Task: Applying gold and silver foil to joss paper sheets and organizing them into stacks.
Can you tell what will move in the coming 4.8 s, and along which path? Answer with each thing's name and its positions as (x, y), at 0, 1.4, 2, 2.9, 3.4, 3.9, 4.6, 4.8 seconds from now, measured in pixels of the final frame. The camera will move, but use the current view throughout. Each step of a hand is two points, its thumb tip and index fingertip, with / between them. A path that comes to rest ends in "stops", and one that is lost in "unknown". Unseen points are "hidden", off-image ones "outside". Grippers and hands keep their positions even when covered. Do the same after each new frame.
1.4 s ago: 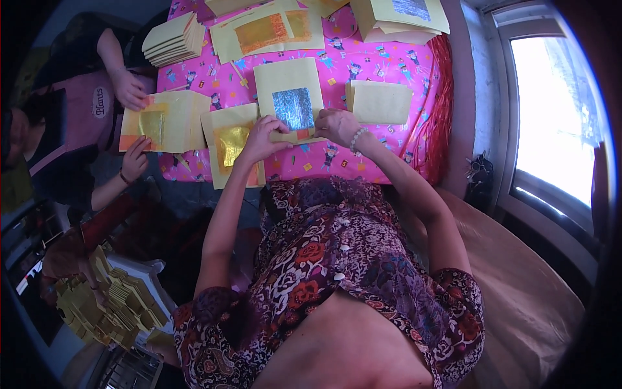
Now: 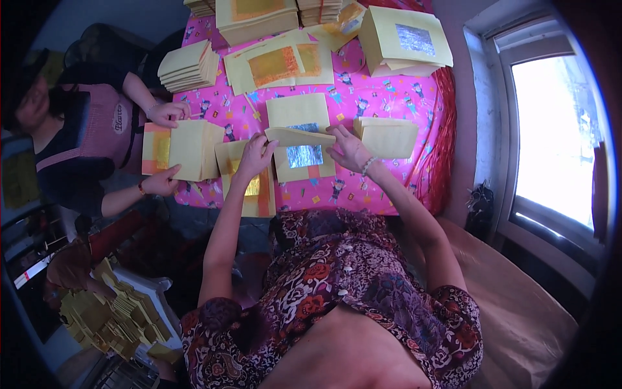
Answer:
yellow joss paper with silver foil: (299, 130) (298, 119) (298, 116) (304, 114) stops
left hand: (276, 142)/(272, 141) (274, 122)/(266, 123) (275, 119)/(268, 118) (300, 126)/(286, 117) (305, 129)/(289, 123) (306, 130)/(293, 124) (307, 137)/(298, 132) (306, 132)/(297, 130)
right hand: (328, 153)/(327, 137) (322, 122)/(331, 125) (321, 118)/(330, 122) (322, 119)/(332, 111) (316, 134)/(322, 130) (315, 137)/(319, 134) (319, 132)/(325, 128) (317, 130)/(323, 124)

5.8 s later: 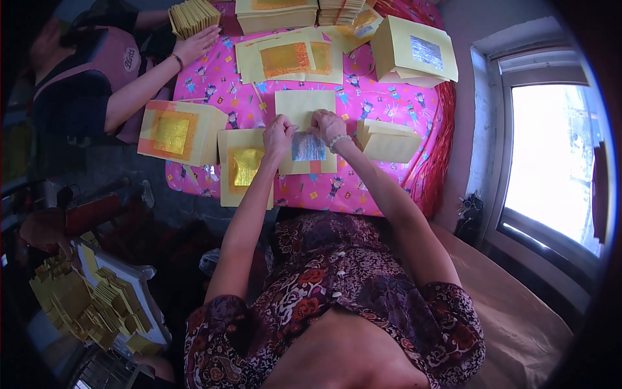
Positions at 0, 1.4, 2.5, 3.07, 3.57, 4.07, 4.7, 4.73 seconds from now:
yellow joss paper with silver foil: (304, 111) (368, 148) (373, 140) (375, 138) (385, 140) stops
left hand: (295, 126)/(286, 125) (340, 161)/(337, 153) (353, 148)/(344, 137) (355, 144)/(344, 132) (308, 166)/(303, 152) (298, 173)/(297, 158) stops
right hand: (309, 131)/(316, 124) (387, 155)/(396, 144) (388, 148)/(401, 140) (391, 142)/(401, 138) (347, 164)/(350, 151) (323, 174)/(324, 162) (322, 167)/(325, 163) (322, 167)/(325, 163)

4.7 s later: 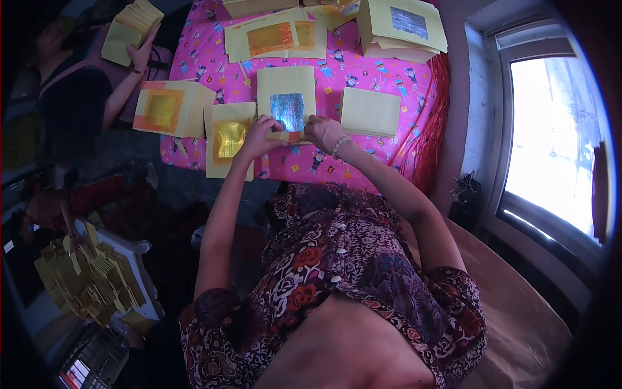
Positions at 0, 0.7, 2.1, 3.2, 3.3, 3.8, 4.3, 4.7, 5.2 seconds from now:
yellow joss paper with silver foil: (287, 106) (286, 102) (286, 86) stops
left hand: (284, 144)/(280, 130) (265, 118)/(264, 114) (268, 96)/(259, 99) (269, 95)/(258, 92) (269, 94)/(259, 91) (286, 97)/(273, 91) (284, 101)/(275, 95) (286, 103)/(271, 92) (284, 103)/(273, 101)
right hand: (306, 139)/(309, 136) (305, 127)/(309, 116) (306, 92)/(317, 97) (306, 91)/(315, 95) (306, 91)/(315, 94) (305, 89)/(316, 90) (293, 104)/(298, 100) stops

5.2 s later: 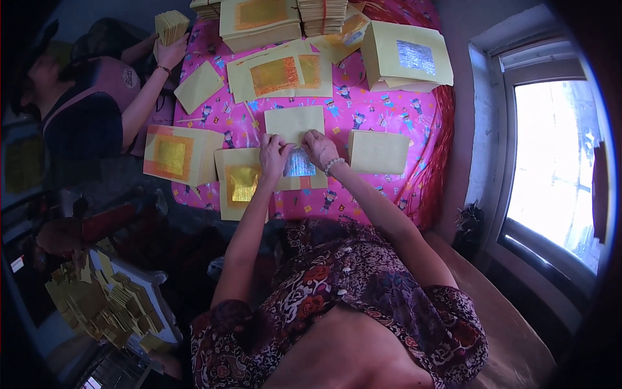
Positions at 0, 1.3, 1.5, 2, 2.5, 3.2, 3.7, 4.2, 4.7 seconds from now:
yellow joss paper with silver foil: (294, 126) (292, 127) (295, 126) (286, 123) (364, 144) (372, 150) (372, 150) (375, 148) (382, 153)
left hand: (292, 144)/(281, 142) (274, 131)/(268, 135) (269, 131)/(258, 137) (260, 132)/(254, 125) (337, 153)/(334, 144) (349, 155)/(344, 148) (350, 157)/(342, 149) (349, 152)/(336, 137) (297, 187)/(292, 170)
right hand: (304, 146)/(306, 142) (299, 144)/(303, 134) (302, 141)/(303, 137) (299, 141)/(309, 126) (391, 153)/(395, 146) (394, 161)/(399, 157) (393, 161)/(400, 157) (399, 157)/(408, 155) (328, 185)/(329, 171)

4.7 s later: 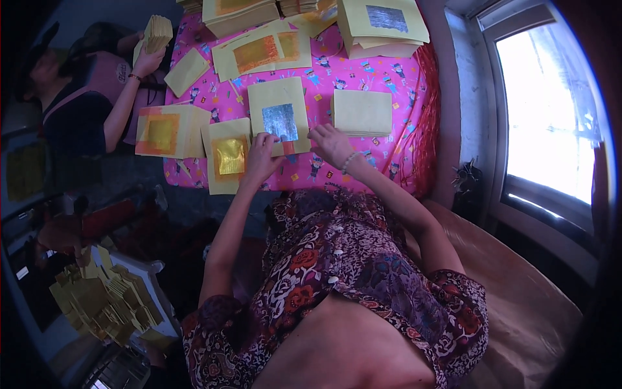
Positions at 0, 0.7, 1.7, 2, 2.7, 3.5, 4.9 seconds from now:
yellow joss paper with silver foil: (279, 117) (277, 118) (277, 116) (274, 113) (271, 93) stops
left hand: (283, 156)/(276, 139) (279, 156)/(276, 141) (264, 151)/(268, 138) (259, 135)/(258, 129) (260, 112)/(253, 114) (261, 110)/(252, 110) (279, 112)/(267, 108)
right hand: (313, 151)/(313, 136) (301, 149)/(303, 144) (302, 142)/(306, 138) (302, 141)/(302, 131) (300, 104)/(310, 106) (299, 100)/(308, 104) (298, 96)/(310, 93)

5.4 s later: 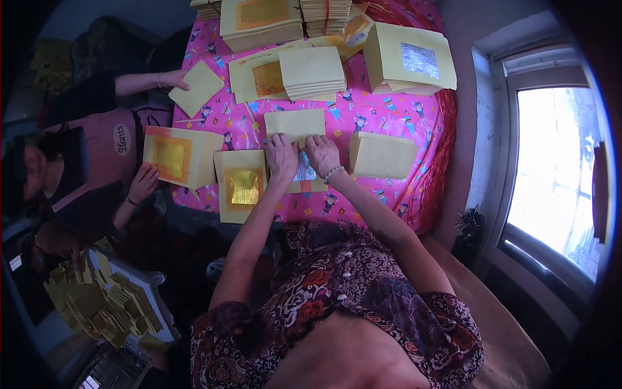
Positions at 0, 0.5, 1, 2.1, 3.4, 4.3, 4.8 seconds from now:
yellow joss paper with silver foil: (295, 128) (295, 128) (296, 128) (289, 130) (374, 150) (374, 151) (380, 152)
left hand: (295, 143)/(283, 138) (295, 144)/(279, 134) (295, 143)/(279, 132) (272, 145)/(263, 138) (354, 156)/(346, 150) (357, 158)/(342, 148) (342, 155)/(329, 145)
right hand: (305, 148)/(309, 143) (306, 150)/(311, 146) (311, 147)/(315, 143) (309, 146)/(316, 135) (397, 159)/(402, 149) (396, 157)/(401, 148) (401, 156)/(407, 148)

